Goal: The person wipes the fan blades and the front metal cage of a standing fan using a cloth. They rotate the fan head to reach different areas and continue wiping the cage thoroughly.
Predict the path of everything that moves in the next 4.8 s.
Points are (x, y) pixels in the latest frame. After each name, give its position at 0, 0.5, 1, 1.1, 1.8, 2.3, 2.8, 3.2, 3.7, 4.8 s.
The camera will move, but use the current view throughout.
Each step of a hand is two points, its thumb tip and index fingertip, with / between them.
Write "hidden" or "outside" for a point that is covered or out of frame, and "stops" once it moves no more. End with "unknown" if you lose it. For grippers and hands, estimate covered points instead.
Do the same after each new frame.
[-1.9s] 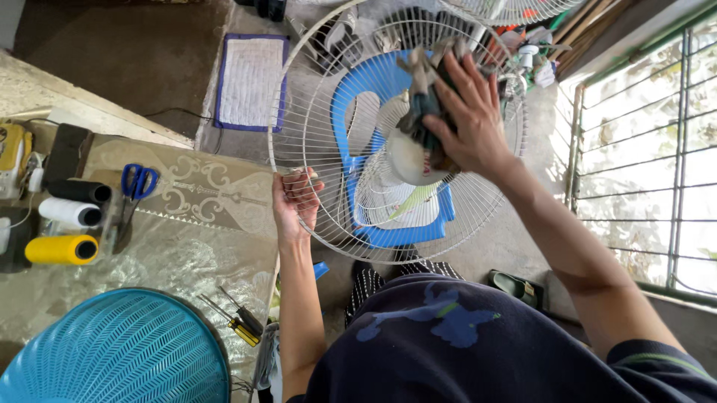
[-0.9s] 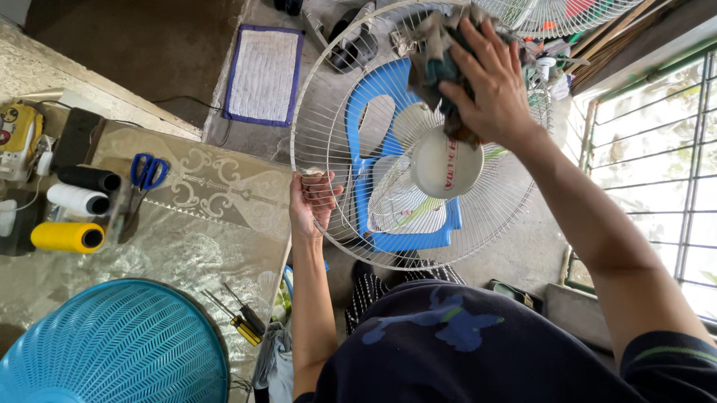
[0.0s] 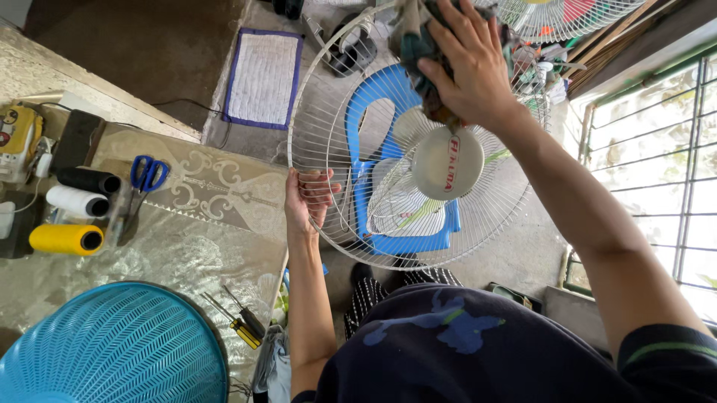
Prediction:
green and gray cloth: (439, 54) (429, 49) (431, 117) (428, 109) (428, 130) (377, 101) (383, 128) (397, 162) (347, 163) (489, 165)
left hand: (289, 170)/(318, 171) (286, 165)/(318, 168) (289, 162)/(320, 165) (290, 162)/(321, 165) (296, 157)/(331, 161) (301, 147)/(340, 154) (310, 144)/(340, 150) (306, 137)/(335, 147) (306, 143)/(330, 133) (303, 138)/(338, 139)
right hand: (424, 67)/(432, 25) (409, 62)/(416, 17) (412, 154)/(409, 104) (407, 141)/(404, 89) (415, 174)/(405, 125) (369, 141)/(356, 93) (364, 177)/(350, 129) (386, 209)/(371, 166) (337, 219)/(317, 179) (480, 176)/(501, 137)

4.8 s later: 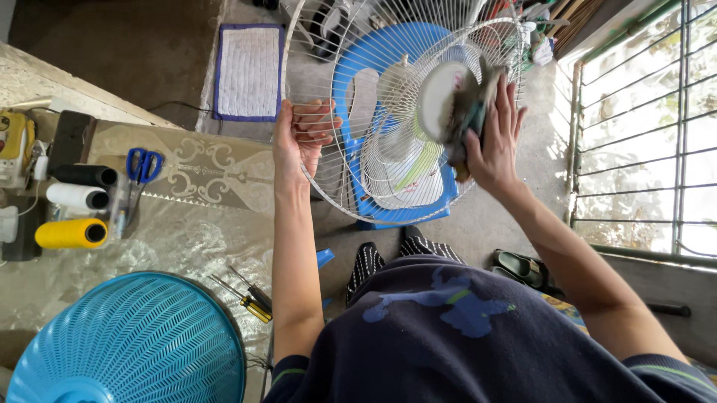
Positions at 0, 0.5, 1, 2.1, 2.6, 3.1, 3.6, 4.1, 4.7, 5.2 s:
green and gray cloth: (473, 118) (460, 96) (435, 144) (445, 125) (371, 64) (421, 106) (432, 115) (367, 109) (437, 101) (371, 32)
left hand: (281, 102)/(317, 102) (277, 106)/(313, 107) (272, 107)/(306, 106) (277, 108)/(311, 106) (283, 109)/(320, 109) (281, 111)/(314, 111) (281, 111)/(316, 112) (276, 117)/(304, 120) (278, 115)/(313, 117) (277, 113)/(317, 113)
right hand: (464, 129)/(483, 88) (462, 110)/(472, 71) (414, 173)/(424, 143) (431, 155)/(440, 125) (344, 91)/(342, 41) (413, 140)/(416, 102) (412, 141)/(423, 110) (338, 142)/(335, 101) (423, 127)/(427, 82) (356, 49)/(356, 12)

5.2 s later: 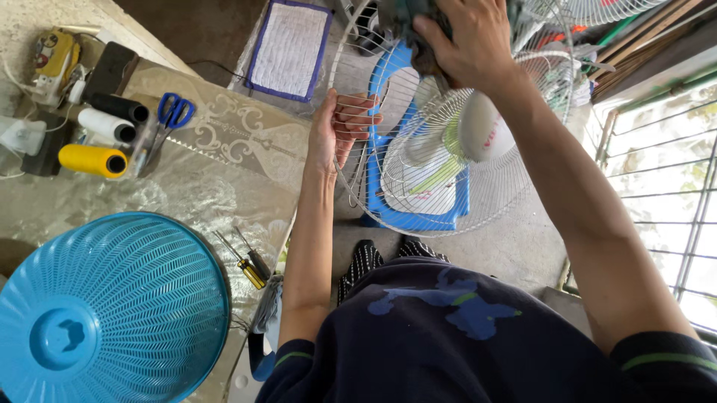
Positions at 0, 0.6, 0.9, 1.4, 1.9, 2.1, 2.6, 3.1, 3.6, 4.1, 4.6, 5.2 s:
white wire fan cage: (454, 106) (469, 102) (464, 102) (470, 99) (460, 97) (466, 96) (453, 93) (456, 94) (463, 97) (465, 94) (472, 99) (474, 103)
green and gray cloth: (439, 29) (385, 87) (419, 114) (402, 93) (430, 100) (387, 70) (450, 96) (412, 67) (422, 114) (476, 138) (405, 159) (495, 102)
left hand: (328, 92)/(365, 100) (341, 96)/(356, 95) (340, 83)/(367, 97) (343, 84)/(363, 99) (340, 78)/(370, 92) (339, 90)/(355, 95) (334, 77)/(376, 91) (333, 76)/(370, 86) (344, 72)/(377, 80) (344, 71)/(383, 76) (346, 70)/(384, 76) (352, 65)/(388, 70)
right hand: (421, 43)/(429, 7) (362, 133)/(357, 88) (405, 158)/(399, 110) (382, 137)/(376, 89) (408, 141)/(407, 86) (364, 105)/(358, 51) (437, 121)/(445, 69) (397, 100)/(396, 54) (404, 159)/(399, 114) (446, 173)/(452, 135) (390, 196)/(383, 163) (475, 124)/(499, 89)

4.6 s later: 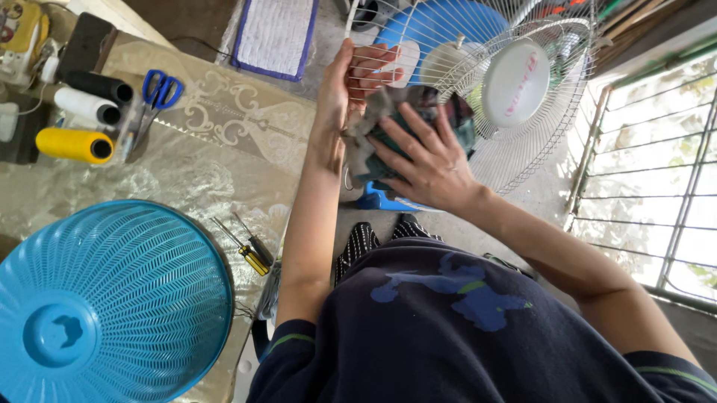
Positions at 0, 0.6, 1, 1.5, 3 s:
green and gray cloth: (406, 137) (500, 74) (501, 137) (534, 117) (415, 140)
left hand: (343, 40)/(383, 48) (350, 35)/(387, 41) (332, 42)/(367, 43) (333, 46)/(367, 45) (345, 32)/(381, 32)
right hand: (390, 176)/(383, 140) (478, 99)/(504, 61) (487, 157)/(501, 126) (533, 126)/(542, 93) (399, 179)/(396, 144)

